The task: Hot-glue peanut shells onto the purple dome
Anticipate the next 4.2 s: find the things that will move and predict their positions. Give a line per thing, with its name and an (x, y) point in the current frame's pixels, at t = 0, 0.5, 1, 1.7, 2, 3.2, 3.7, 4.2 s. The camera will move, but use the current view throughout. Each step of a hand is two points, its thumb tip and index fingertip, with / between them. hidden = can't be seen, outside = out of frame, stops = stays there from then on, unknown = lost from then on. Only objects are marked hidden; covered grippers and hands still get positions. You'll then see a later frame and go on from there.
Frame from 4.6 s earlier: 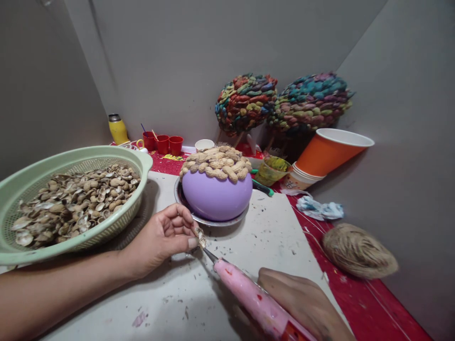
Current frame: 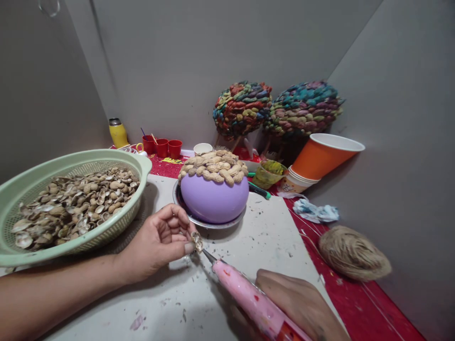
pink hot glue gun: hidden hidden (305, 244) (275, 254) stops
peanut shell half: (197, 242) (197, 241) (190, 242) (177, 183) (186, 180) hidden hidden (195, 181)
left hand: (197, 248)/(186, 227) (197, 246)/(185, 227) (183, 254)/(179, 242) (173, 191)/(177, 184) (182, 187)/(188, 180) (193, 189)/(202, 180) (193, 188)/(206, 182) (173, 164)/(177, 151)

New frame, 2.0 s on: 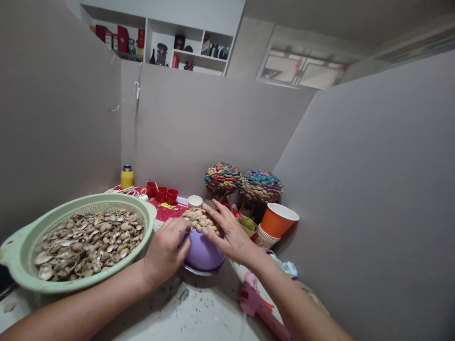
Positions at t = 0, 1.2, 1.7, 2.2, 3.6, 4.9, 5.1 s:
peanut shell half: (189, 230) hidden hidden (195, 232) (194, 234) (200, 236) (200, 236)
left hand: (187, 235)/(192, 231) (193, 238)/(201, 232) (194, 238)/(203, 234) (180, 217)/(184, 206) (192, 225)/(193, 215) (195, 234)/(192, 214) (196, 234)/(193, 214)
right hand: (204, 229)/(202, 208) (206, 229)/(203, 211) (207, 229)/(203, 211) (208, 229)/(206, 207) (200, 237)/(196, 237) (206, 238)/(210, 214) (206, 237)/(210, 213)

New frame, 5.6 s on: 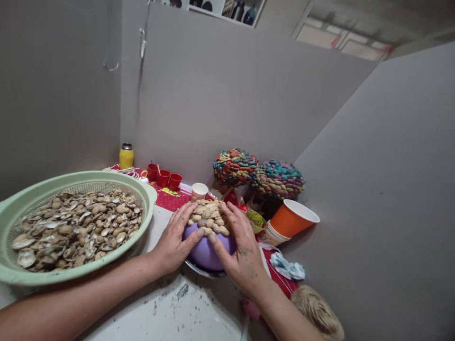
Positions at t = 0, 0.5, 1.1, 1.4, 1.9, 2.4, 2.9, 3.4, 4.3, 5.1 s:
peanut shell half: (207, 231) (207, 231) (204, 234) (203, 235) (205, 234) (209, 234) (209, 234) (209, 234) (209, 234) (216, 240)
purple dome topped with peanut shells: (209, 237) (208, 237) (205, 237) (205, 237) (208, 237) (213, 238) (212, 238) (211, 238) (210, 239) (216, 247)
left hand: (202, 229)/(199, 204) (194, 217)/(195, 201) (200, 220)/(200, 202) (201, 221)/(200, 204) (198, 222)/(199, 204) (201, 231)/(198, 203) (204, 233)/(200, 204) (205, 232)/(201, 204) (198, 225)/(198, 202) (205, 224)/(203, 204)

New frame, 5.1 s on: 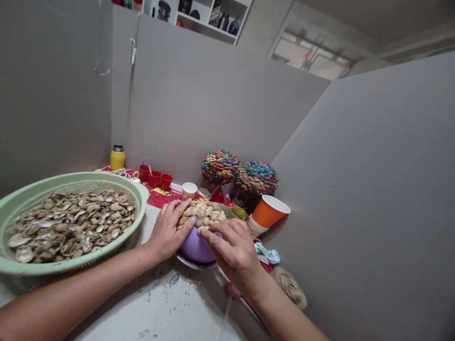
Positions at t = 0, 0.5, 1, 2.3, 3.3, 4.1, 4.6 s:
pink hot glue gun: (235, 291) (235, 291) (235, 291) (235, 291) (248, 292) (359, 332) (313, 283)
left hand: (193, 217)/(192, 201) (201, 218)/(199, 201) (202, 218)/(200, 202) (201, 229)/(199, 204) outside/(244, 294) outside (207, 275)/(209, 276)
right hand: (209, 237)/(200, 234) (210, 238)/(200, 235) (210, 236)/(199, 234) (210, 230)/(217, 205) (247, 294)/(247, 278) (307, 304)/(295, 297) (276, 270)/(262, 268)

